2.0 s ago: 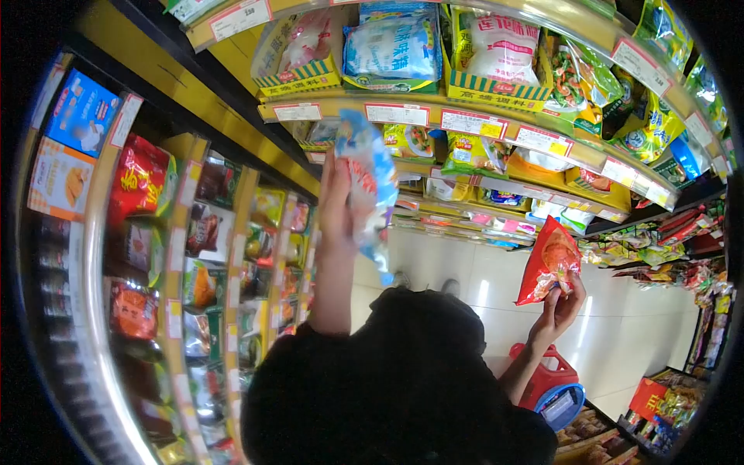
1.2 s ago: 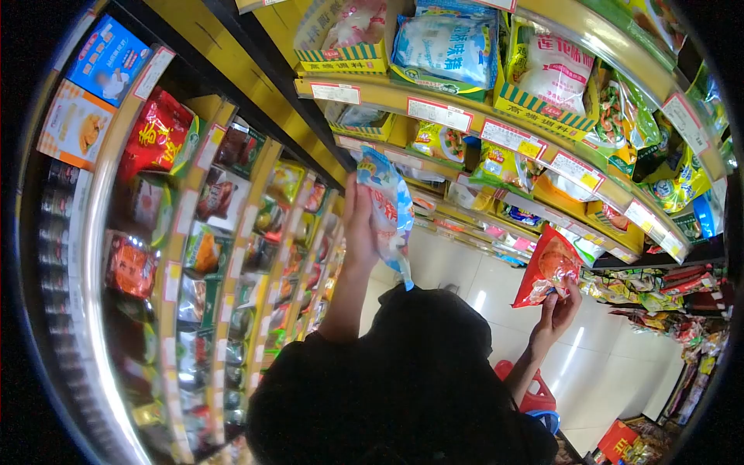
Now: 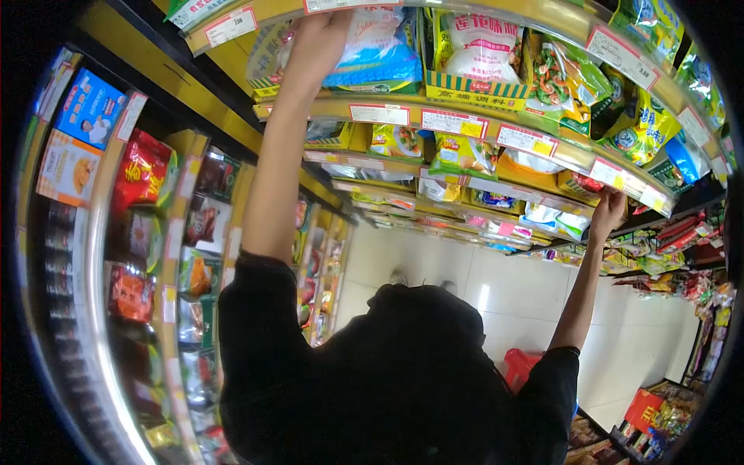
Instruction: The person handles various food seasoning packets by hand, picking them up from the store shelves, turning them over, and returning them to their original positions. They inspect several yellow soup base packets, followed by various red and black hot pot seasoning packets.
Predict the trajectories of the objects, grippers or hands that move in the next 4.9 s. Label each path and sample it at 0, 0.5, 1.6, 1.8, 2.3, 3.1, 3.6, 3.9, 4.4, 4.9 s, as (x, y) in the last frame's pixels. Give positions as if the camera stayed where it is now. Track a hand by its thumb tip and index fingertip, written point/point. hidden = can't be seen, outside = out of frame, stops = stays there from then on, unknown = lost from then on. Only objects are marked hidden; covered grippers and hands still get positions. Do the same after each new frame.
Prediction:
light blue and white seasoning packet: (370, 46) (380, 53) (326, 180) (329, 148) (328, 127) (334, 129) (319, 131) stops
left hand: (350, 8)/(343, 2) (368, 9)/outside (308, 178)/(306, 157) (312, 129)/(314, 116) (316, 105)/(314, 95) (322, 130)/(323, 117) (405, 254)/(409, 254) (428, 258)/(430, 263) (498, 425)/outside (461, 301)/(477, 292)
right hand: (605, 189)/(610, 180) (592, 185)/(593, 174) (591, 184)/(594, 174) (592, 183)/(596, 172) (593, 183)/(598, 168) (593, 185)/(597, 171) (585, 200)/(593, 179) (548, 246)/(552, 234) (533, 270)/(532, 259) (644, 265)/(650, 259)

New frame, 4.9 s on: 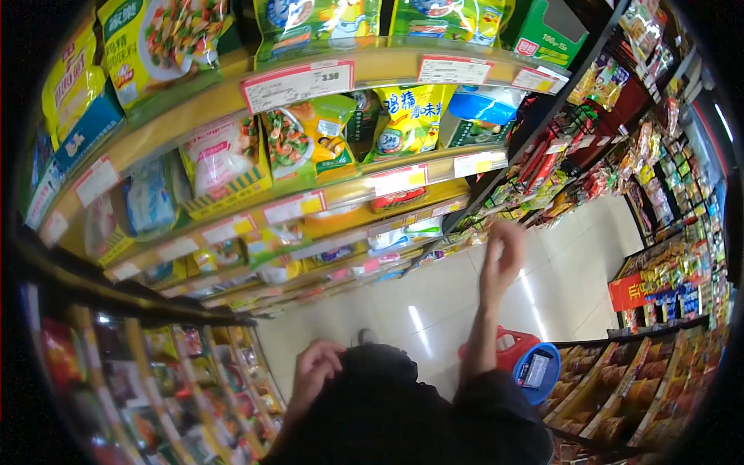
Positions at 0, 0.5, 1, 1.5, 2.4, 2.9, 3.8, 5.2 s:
blue and white spouted tenderizer pouch: (485, 106) (485, 106) (506, 110) (498, 171) (244, 323) (222, 321) (277, 233) (265, 238)
green and yellow seasoning packet: (277, 239) (277, 239) (277, 239) (277, 239) (277, 239) (287, 252) (509, 131) (477, 109)
left hand: (331, 365)/(340, 350) (332, 356)/(342, 345) (346, 349)/(355, 341) (350, 329)/(356, 325) (249, 341)/(225, 322) (222, 339)/(207, 324) (264, 228)/(254, 214) (196, 288)/(187, 283)
right hand: (493, 232)/(494, 224) (487, 121)/(504, 94) (514, 120)/(523, 108) (500, 215)/(510, 198) (286, 261)/(292, 225) (296, 268)/(309, 236) (523, 157)/(529, 133) (425, 251)/(418, 241)

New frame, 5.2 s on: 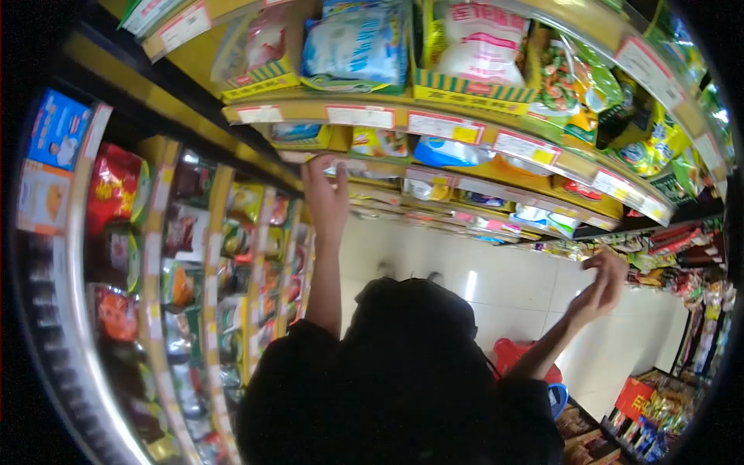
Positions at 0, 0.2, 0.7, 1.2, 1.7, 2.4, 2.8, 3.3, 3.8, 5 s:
yellow and green Knorr chicken seasoning packet: (379, 143) (379, 143) (364, 140) (438, 238) (491, 243) (474, 257) (470, 263) (467, 254) (467, 260) (543, 280)
left hand: (341, 166)/(332, 157) (360, 159)/(344, 151) (339, 136)/(332, 143) (405, 248)/(393, 249) (453, 255)/(461, 225) (459, 247)/(464, 243) (453, 254)/(456, 250) (440, 242)/(447, 231) (444, 247)/(446, 233) (512, 300)/(506, 286)
right hand: (605, 263)/(603, 250) (517, 260)/(510, 255) (507, 267)/(501, 260) (447, 276)/(458, 234) (498, 261)/(506, 233) (491, 283)/(487, 263) (482, 272)/(476, 265) (481, 269)/(476, 254) (479, 288)/(478, 260) (549, 305)/(544, 291)

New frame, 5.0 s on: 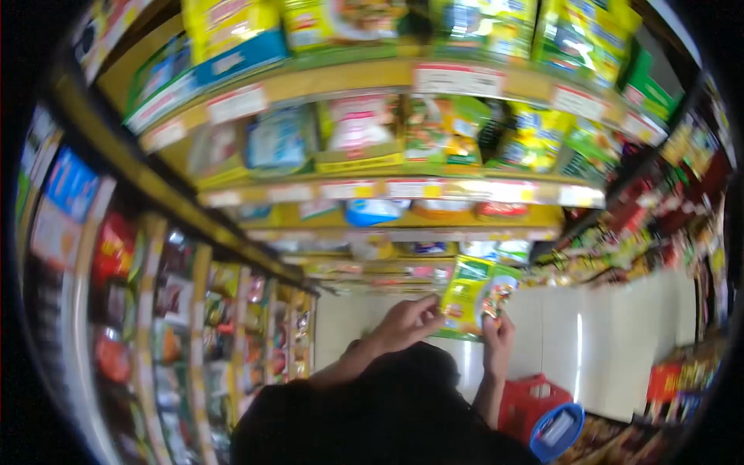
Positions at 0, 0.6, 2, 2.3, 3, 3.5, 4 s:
yellow and green Knorr chicken seasoning packet: (478, 299) (459, 290) (398, 133) (356, 115) stops
pink and white MSG bag: (360, 126) (360, 126) (307, 258) (312, 214) (325, 215) stops
left hand: (442, 320)/(440, 312) (397, 277)/(399, 270) (294, 254)/(303, 255) (296, 206)/(299, 203) (317, 224)/(309, 209) (316, 218)/(309, 207) (371, 283)/(367, 273)
right hand: (486, 318)/(481, 308) (474, 310)/(466, 300) (414, 122)/(422, 119) (361, 111)/(384, 108) (396, 287)/(394, 285) (406, 321)/(402, 316) (482, 351)/(479, 347)

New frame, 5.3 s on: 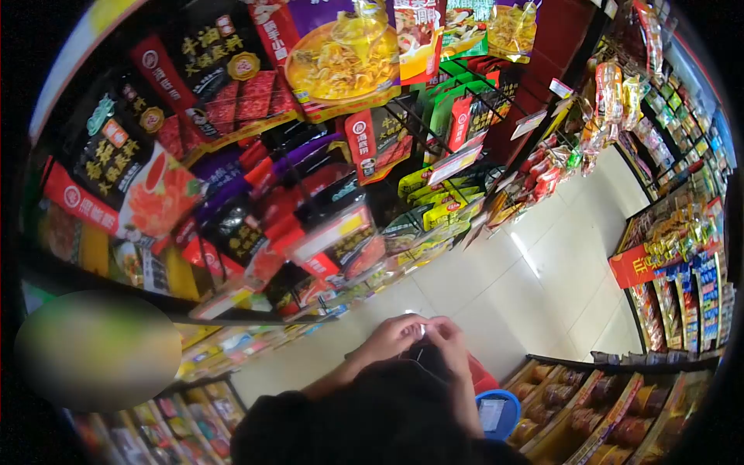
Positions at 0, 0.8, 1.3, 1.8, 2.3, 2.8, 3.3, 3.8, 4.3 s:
left hand: (421, 334)/(428, 323) (353, 288)/(340, 283) (353, 234)/(330, 206) (363, 221)/(326, 208) (359, 226)/(323, 215) (344, 243)/(313, 232) (333, 246)/(311, 235) (531, 278)/(529, 278) (585, 248)/(584, 251)
right hand: (428, 328)/(426, 326) (486, 264)/(482, 266) (476, 274)/(470, 274) (498, 262)/(492, 265) (520, 260)/(515, 260) (509, 285)/(505, 289) (515, 302)/(513, 306) (564, 268)/(558, 269) (609, 245)/(605, 247)

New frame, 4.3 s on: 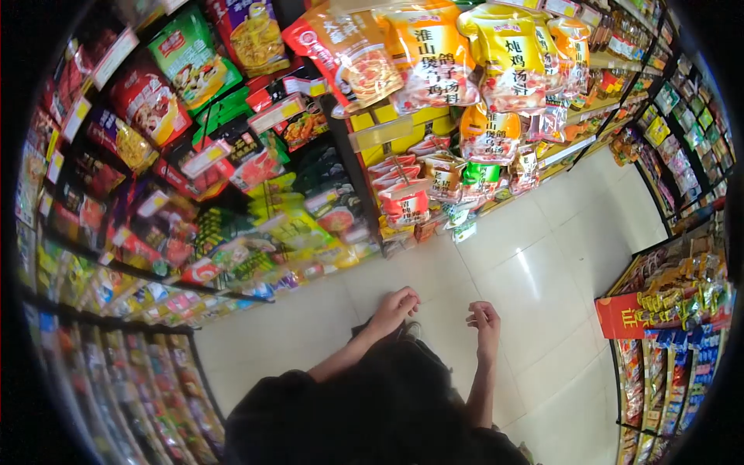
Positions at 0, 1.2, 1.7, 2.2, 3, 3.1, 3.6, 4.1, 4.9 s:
yellow chicken soup base packet: (508, 58) (508, 58) (534, 63) (549, 105) (420, 179) (415, 175) (399, 165) (381, 159) hidden
left hand: (415, 300)/(417, 303) (478, 153)/(478, 152) (539, 114)/(522, 108) (550, 181)/(534, 166) (384, 159)/(378, 157) (377, 150)/(372, 150) (370, 143)/(361, 132) (347, 119)/(337, 123) (444, 244)/(447, 239)
right hand: (476, 306)/(470, 307) (543, 118)/(541, 95) (566, 101)/(557, 86) (575, 122)/(558, 92) (440, 196)/(433, 163) (433, 192)/(428, 157) (461, 196)/(455, 168) (477, 202)/(467, 191) (547, 99)/(565, 61)

